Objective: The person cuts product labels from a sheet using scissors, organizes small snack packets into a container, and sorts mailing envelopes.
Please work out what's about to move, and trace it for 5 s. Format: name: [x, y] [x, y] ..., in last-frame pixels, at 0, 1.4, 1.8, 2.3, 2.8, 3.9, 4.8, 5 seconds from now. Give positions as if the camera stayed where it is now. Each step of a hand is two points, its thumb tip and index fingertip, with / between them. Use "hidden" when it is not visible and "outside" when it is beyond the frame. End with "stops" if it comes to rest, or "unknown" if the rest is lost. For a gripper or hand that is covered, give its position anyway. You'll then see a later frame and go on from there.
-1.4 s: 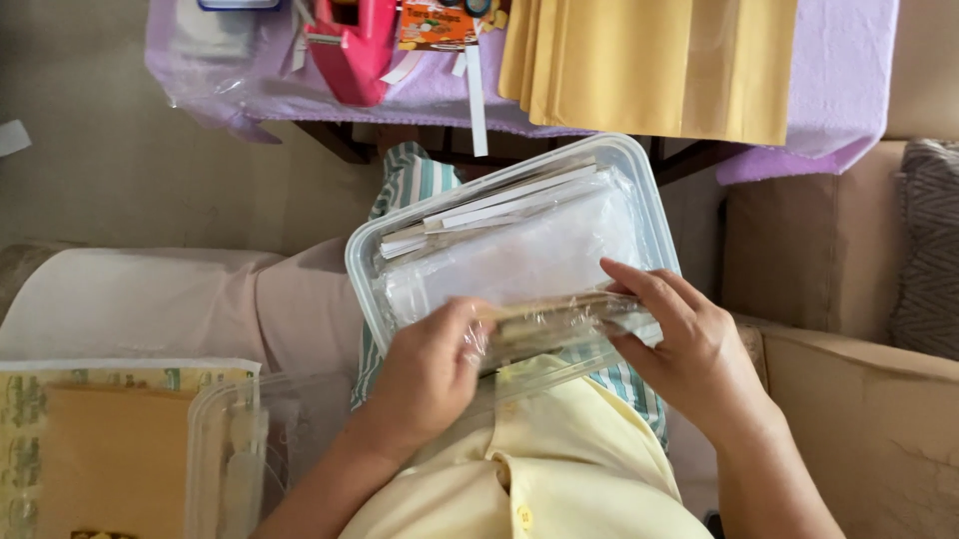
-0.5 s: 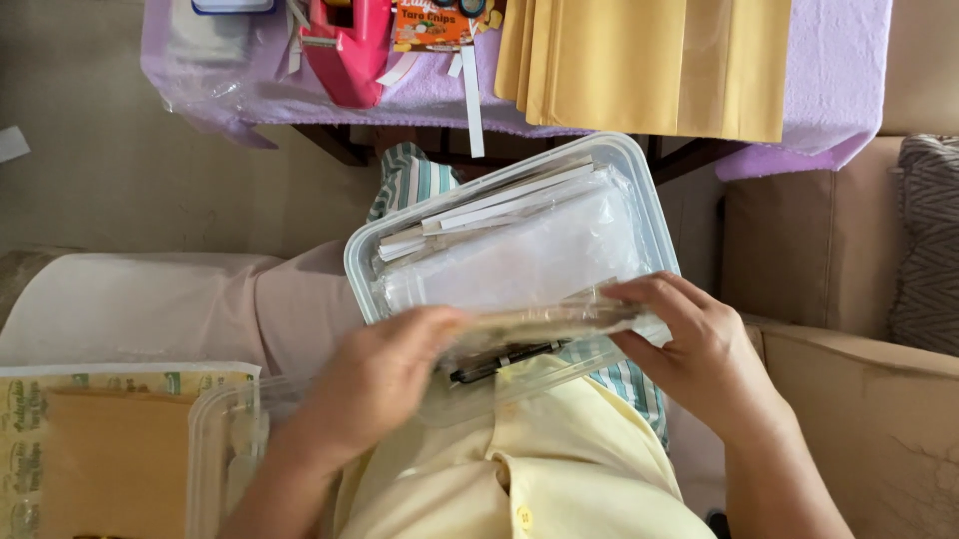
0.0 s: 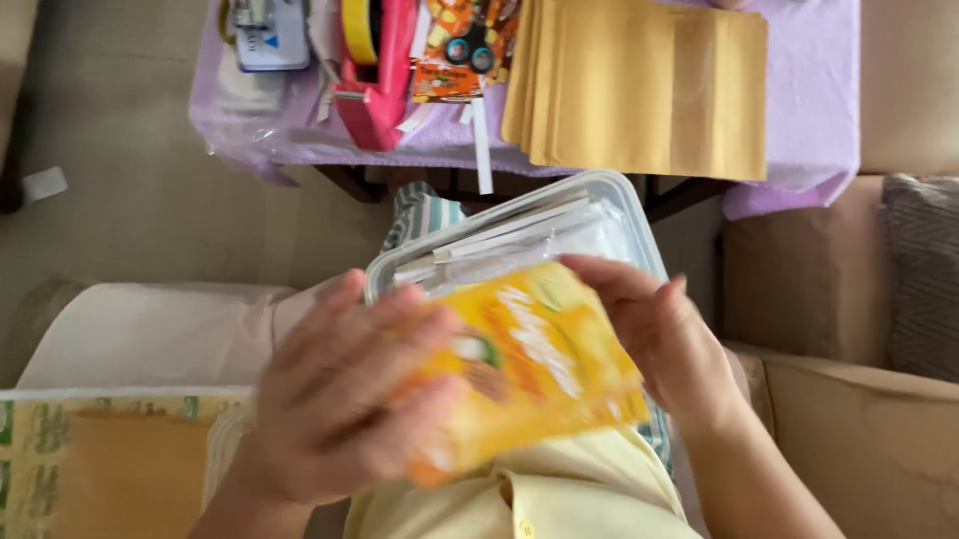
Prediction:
stack of yellow taro chips labels: [517, 367] [570, 285] [598, 275] [618, 244] [641, 241] [669, 230] [611, 248] [567, 251]
yellow taro chips label: hidden [501, 228] [599, 48] [608, 142] stops
yellow taro chips label: hidden hidden [575, 291] [578, 257] [558, 105] [576, 90] stops
yellow taro chips label: hidden hidden hidden hidden [614, 256] [605, 150] [610, 85] [610, 85]
left hand: [423, 406]/[439, 381] [468, 187]/[473, 189] [556, 42]/[551, 4] [599, 206]/[582, 181] [555, 57]/[553, 34] [602, 91]/[606, 82] [574, 247]/[559, 179] [527, 242]/[510, 191]
right hand: [653, 281]/[558, 266] [576, 305]/[549, 259] [600, 305]/[600, 261] [604, 274]/[627, 232] [637, 261]/[666, 223] [658, 246]/[696, 217] [607, 275]/[629, 234] [636, 268]/[602, 240]

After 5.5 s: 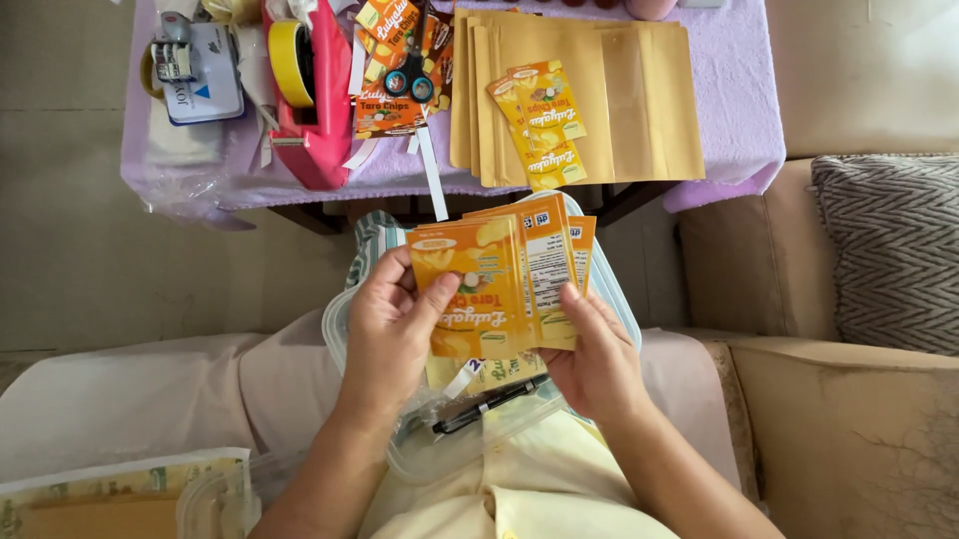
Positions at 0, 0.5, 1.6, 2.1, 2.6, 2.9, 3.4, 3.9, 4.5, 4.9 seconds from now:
stack of yellow taro chips labels: [494, 281] [482, 283] [486, 302] [465, 287] [475, 304] [456, 298] [420, 289] [390, 303] [305, 286] [381, 295]
yellow and orange nutrition labels: hidden hidden hidden [550, 260] [548, 283] [540, 275] [531, 260] [619, 73] [555, 112] [555, 112]
left hand: [451, 276]/[442, 253] [434, 277]/[421, 253] [450, 291]/[438, 275] [423, 284]/[408, 261] [441, 291]/[430, 272] [425, 286]/[414, 270] [389, 286]/[371, 266] [354, 306]/[345, 279] [271, 298]/[252, 266] [355, 311]/[303, 261]
right hand: [563, 289]/[545, 272] [560, 282]/[551, 260] [538, 308]/[551, 323] [553, 287]/[546, 272] [538, 303]/[533, 309] [555, 287]/[548, 299] [574, 274]/[559, 277] [647, 91]/[672, 49] [507, 243]/[498, 170] [443, 296]/[406, 267]

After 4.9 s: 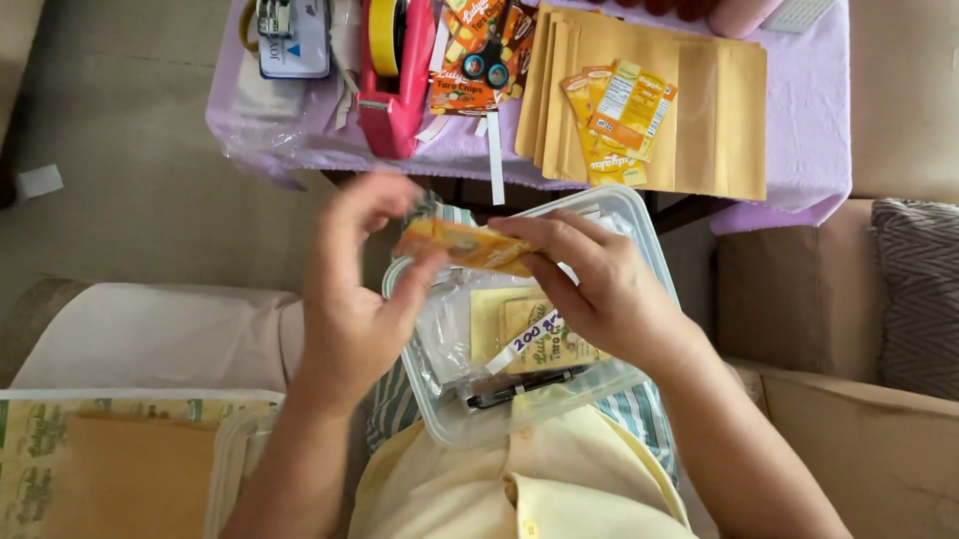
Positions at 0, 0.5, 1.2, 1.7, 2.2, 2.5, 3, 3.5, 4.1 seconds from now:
clear label bag marked 200 grams: [524, 329] [524, 329] [524, 329] [534, 326] [536, 330] [548, 333] [548, 336] [545, 334] [543, 327]
stack of yellow taro chips labels: [472, 247] [457, 253] [322, 296] [340, 308] [418, 300] [454, 328] [464, 316] [501, 318] [489, 251]
left hand: [445, 258]/[410, 201] [423, 271]/[400, 230] [306, 317]/[270, 299] [327, 330]/[293, 311] [406, 324]/[379, 303] [431, 336]/[410, 307] [452, 322]/[444, 275] [498, 324]/[486, 289] [459, 274]/[419, 225]
right hand: [527, 259]/[498, 224] [498, 282]/[526, 180] [462, 331]/[459, 312] [490, 305]/[487, 305] [512, 304]/[511, 313] [521, 297]/[521, 301] [526, 296]/[522, 304] [523, 299]/[519, 303] [519, 291]/[530, 244]

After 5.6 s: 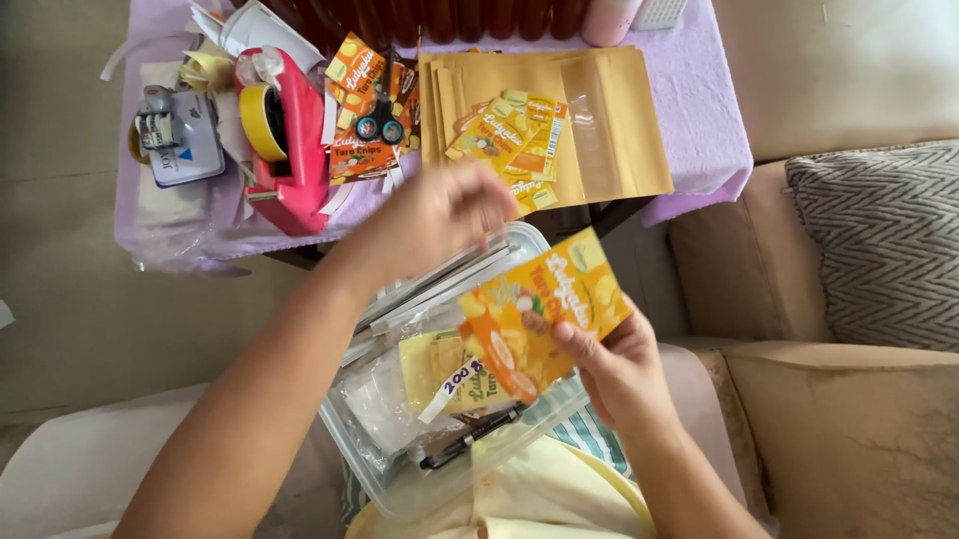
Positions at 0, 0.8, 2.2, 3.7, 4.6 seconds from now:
clear label bag marked 200 grams: [454, 377] [454, 377] [454, 377] [454, 377] [450, 397]
stack of yellow taro chips labels: [545, 314] [556, 292] [578, 299] [264, 388] [378, 427]
yellow taro chips label: [548, 311] [481, 150] [511, 157] hidden hidden
pair of yellow nutrition labels: hidden [518, 279] [532, 259] [504, 130] [504, 130]
left hand: [505, 208]/[515, 205] [475, 159]/[469, 131] [520, 281]/[526, 290] [213, 430]/[203, 405] [386, 428]/[401, 391]
right hand: [552, 327]/[565, 291] [578, 298]/[579, 271] [591, 298]/[602, 266] [398, 397]/[357, 404] [372, 468]/[377, 469]

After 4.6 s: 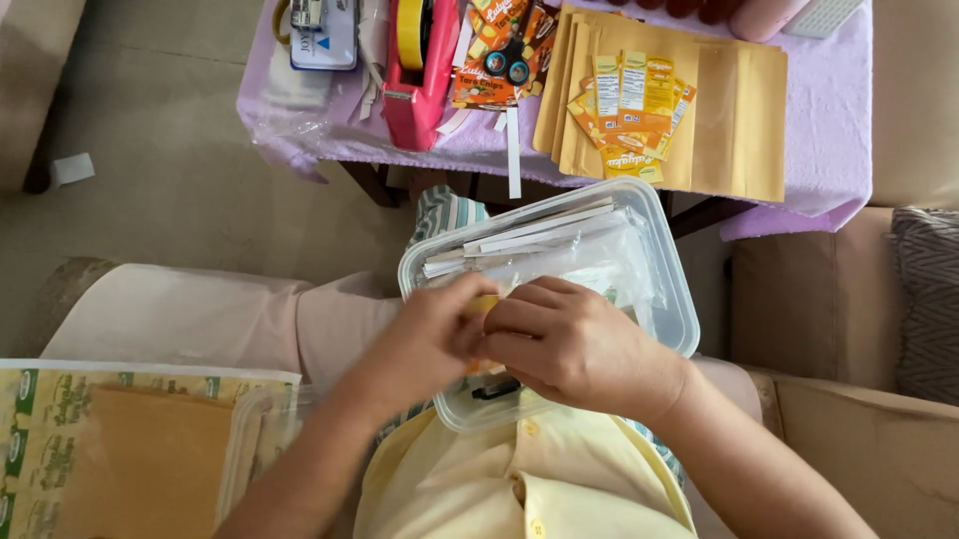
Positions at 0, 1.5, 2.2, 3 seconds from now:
translucent lid with embossed flowers: [297, 467] [487, 279] [552, 301] [565, 300]
left hand: [490, 325]/[513, 294] [308, 324]/[292, 289] [418, 360]/[408, 329] [450, 351]/[448, 303]
right hand: [490, 346]/[488, 351] [654, 326]/[670, 224] [688, 269]/[679, 227] [695, 279]/[676, 239]

